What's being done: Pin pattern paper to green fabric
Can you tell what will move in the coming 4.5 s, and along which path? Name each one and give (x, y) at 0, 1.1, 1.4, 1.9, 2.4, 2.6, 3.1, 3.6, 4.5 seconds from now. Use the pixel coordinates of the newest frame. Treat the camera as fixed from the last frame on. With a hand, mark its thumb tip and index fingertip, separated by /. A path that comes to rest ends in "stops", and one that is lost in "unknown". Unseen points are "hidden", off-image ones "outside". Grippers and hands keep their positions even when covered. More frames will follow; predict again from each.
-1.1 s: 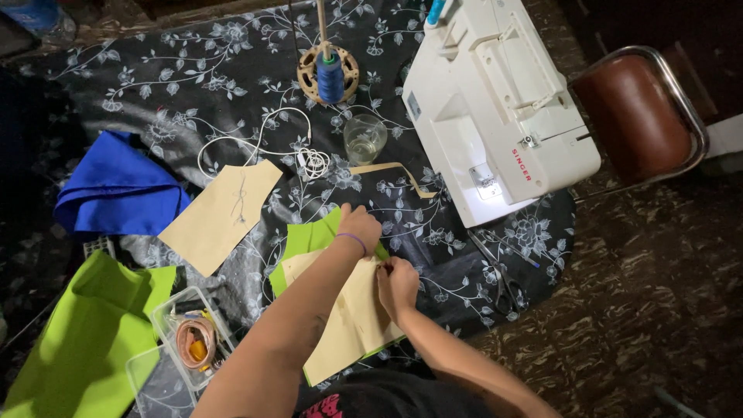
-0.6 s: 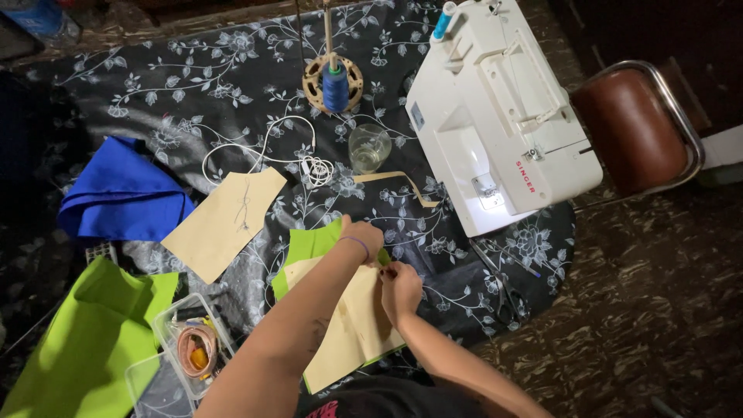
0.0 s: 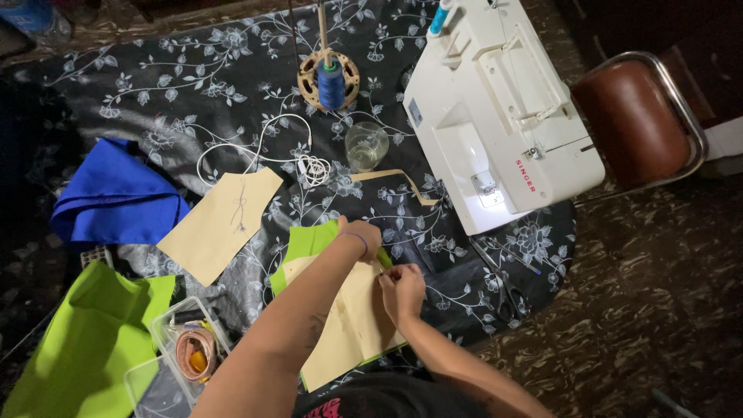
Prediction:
left hand: (372, 259)/(369, 250) (371, 257)/(370, 252) (367, 251)/(370, 254) (364, 249)/(366, 256) (368, 250)/(369, 255) (374, 253)/(371, 253) (356, 223)/(363, 218) (346, 361)/(354, 332) (332, 364)/(324, 342)
right hand: (386, 275)/(387, 274) (385, 276)/(383, 274) (385, 277)/(383, 274) (383, 276)/(384, 273) (384, 279)/(394, 271) (384, 278)/(393, 272) (383, 287)/(390, 278) (401, 307)/(397, 295) (384, 226)/(385, 216)

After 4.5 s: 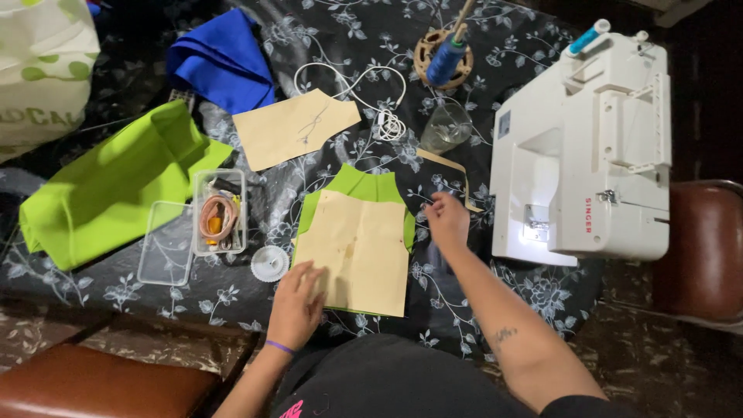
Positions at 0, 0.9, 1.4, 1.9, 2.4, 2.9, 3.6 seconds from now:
small sewing pin: hidden (361, 295) (357, 298) (353, 301) hidden hidden (346, 303)
left hand: (321, 291)/(324, 270) (330, 305)/(315, 307) (345, 301)/(335, 304) (346, 300)/(338, 301) (348, 300)/(336, 301) (340, 298)/(337, 301) (340, 297)/(337, 301)
right hand: (426, 206)/(431, 199) (365, 295)/(362, 290) (360, 301)/(357, 298) (357, 305)/(356, 302) (353, 302)/(351, 301) (356, 300)/(353, 301) (352, 301)/(350, 296)

